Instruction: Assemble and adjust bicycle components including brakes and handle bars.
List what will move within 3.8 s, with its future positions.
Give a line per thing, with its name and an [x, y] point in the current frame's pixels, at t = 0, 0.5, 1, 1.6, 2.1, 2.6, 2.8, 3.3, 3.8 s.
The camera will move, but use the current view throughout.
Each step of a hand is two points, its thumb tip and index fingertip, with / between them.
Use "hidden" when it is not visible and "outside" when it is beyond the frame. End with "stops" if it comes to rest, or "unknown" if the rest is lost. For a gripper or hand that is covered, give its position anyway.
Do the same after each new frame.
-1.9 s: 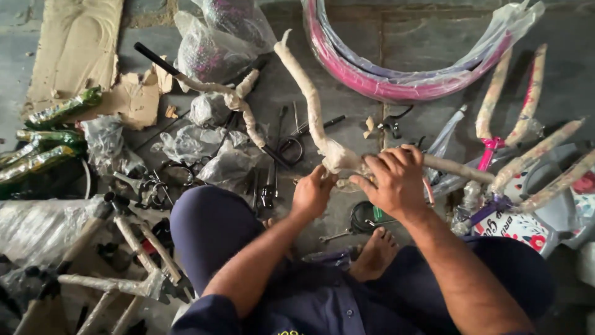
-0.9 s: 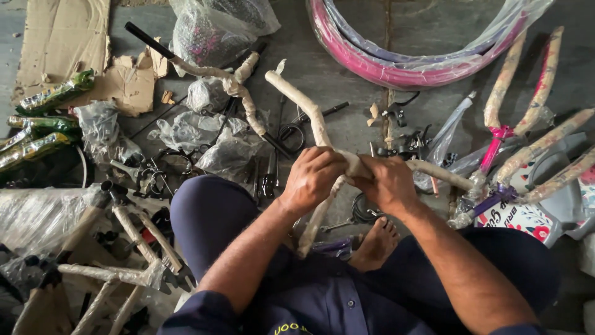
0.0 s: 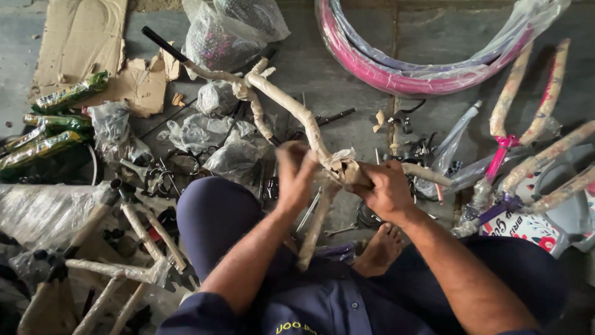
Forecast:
paper-wrapped handlebar with stem: [342, 169] [341, 167] [345, 176] [349, 176] [349, 173] [357, 178] [350, 173] [338, 172] [335, 176]
left hand: [317, 156]/[311, 150] [339, 165]/[347, 166] [342, 171]/[345, 177] [344, 170]/[352, 177] [348, 167]/[351, 172] [356, 180]/[358, 178] [348, 171]/[355, 173] [337, 160]/[342, 167] [331, 161]/[342, 169]
right hand: [346, 190]/[350, 170] [362, 184]/[350, 168] [365, 189]/[364, 185] [377, 191]/[370, 182] [370, 176]/[370, 170] [377, 169]/[383, 171] [369, 174]/[374, 173] [351, 188]/[359, 180] [354, 194]/[347, 184]

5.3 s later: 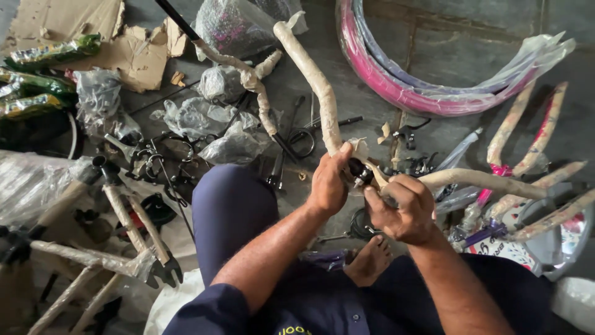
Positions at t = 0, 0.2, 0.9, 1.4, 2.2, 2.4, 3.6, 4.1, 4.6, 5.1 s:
paper-wrapped handlebar with stem: [355, 167] [355, 169] [354, 169] [332, 159] [348, 155] [349, 156] [346, 159] [344, 163] stops
metal wrench: hidden hidden [300, 219] [300, 219] [366, 179] [369, 167] [371, 182] [359, 170] [361, 185] [354, 181]
left hand: [343, 148]/[357, 153] [344, 148]/[358, 154] [355, 183]/[339, 143] [340, 174]/[325, 134] [347, 172]/[336, 141] [347, 175]/[339, 144] [348, 176]/[341, 151] [343, 177]/[339, 152] stops
right hand: [369, 191]/[364, 188] [371, 189]/[369, 188] [372, 181]/[382, 173] [308, 237]/[310, 234] [369, 190]/[370, 186] [374, 171]/[379, 169] [368, 191]/[369, 176] [361, 174]/[372, 174] [358, 178]/[362, 180] [356, 177]/[356, 178]

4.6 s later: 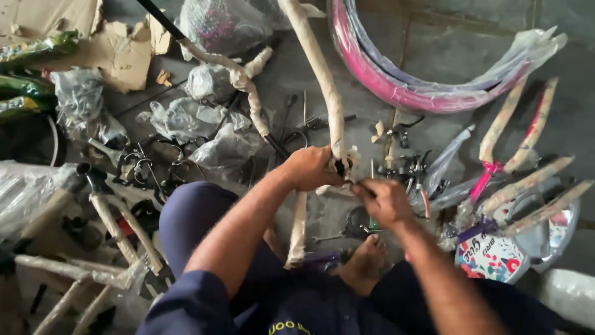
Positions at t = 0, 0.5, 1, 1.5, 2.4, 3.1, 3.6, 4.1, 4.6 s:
paper-wrapped handlebar with stem: [341, 166] [339, 165] [335, 161] [334, 154] [340, 162] [344, 166] [335, 166] [333, 168] [342, 175]
metal wrench: [357, 188] [350, 182] [354, 170] [353, 169] [360, 171] [365, 185] [354, 177] [356, 182] [364, 188]
right hand: [354, 179]/[358, 180] [351, 176]/[351, 177] [352, 174]/[365, 174] [351, 174]/[353, 175] [354, 184]/[366, 185] [363, 186]/[369, 187] [349, 187]/[364, 193] [351, 182]/[356, 183] [350, 196]/[363, 195]

